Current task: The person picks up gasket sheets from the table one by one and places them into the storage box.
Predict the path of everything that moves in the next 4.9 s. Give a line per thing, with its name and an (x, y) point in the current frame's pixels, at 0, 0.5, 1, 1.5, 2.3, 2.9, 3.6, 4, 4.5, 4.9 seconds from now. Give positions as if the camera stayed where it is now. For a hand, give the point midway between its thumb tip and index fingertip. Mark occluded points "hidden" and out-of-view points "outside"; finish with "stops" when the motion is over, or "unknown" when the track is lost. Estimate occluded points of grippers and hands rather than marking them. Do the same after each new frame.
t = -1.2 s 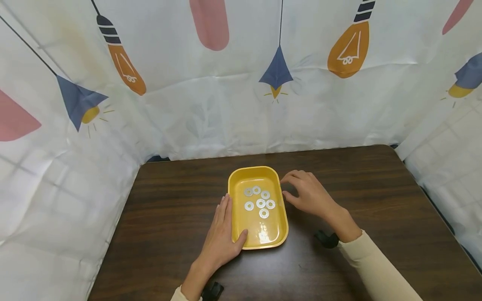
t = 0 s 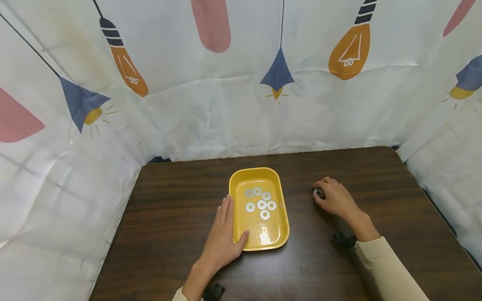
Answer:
silver gasket ring: (317, 192) (317, 193) (317, 195) (316, 194) (317, 197) (314, 197) (309, 197) (302, 195) (295, 195) (288, 197)
right hand: (308, 194) (310, 195) (312, 197) (312, 198) (315, 201) (309, 199) (304, 199) (297, 197) (289, 197) (282, 199)

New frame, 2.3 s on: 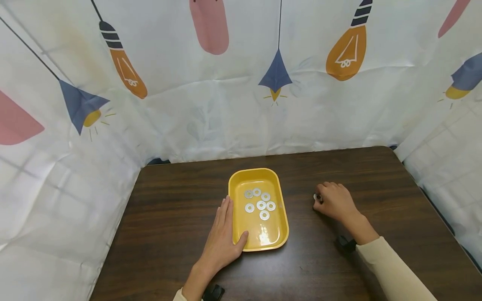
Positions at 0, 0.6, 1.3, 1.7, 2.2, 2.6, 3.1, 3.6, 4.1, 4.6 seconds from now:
silver gasket ring: (316, 197) (313, 197) (308, 197) (301, 195) (294, 195) (287, 197) (277, 197) (267, 196) (260, 203) (255, 205)
right hand: (314, 201) (308, 199) (303, 199) (296, 197) (288, 197) (281, 199) (270, 200) (260, 200) (252, 206) (247, 208)

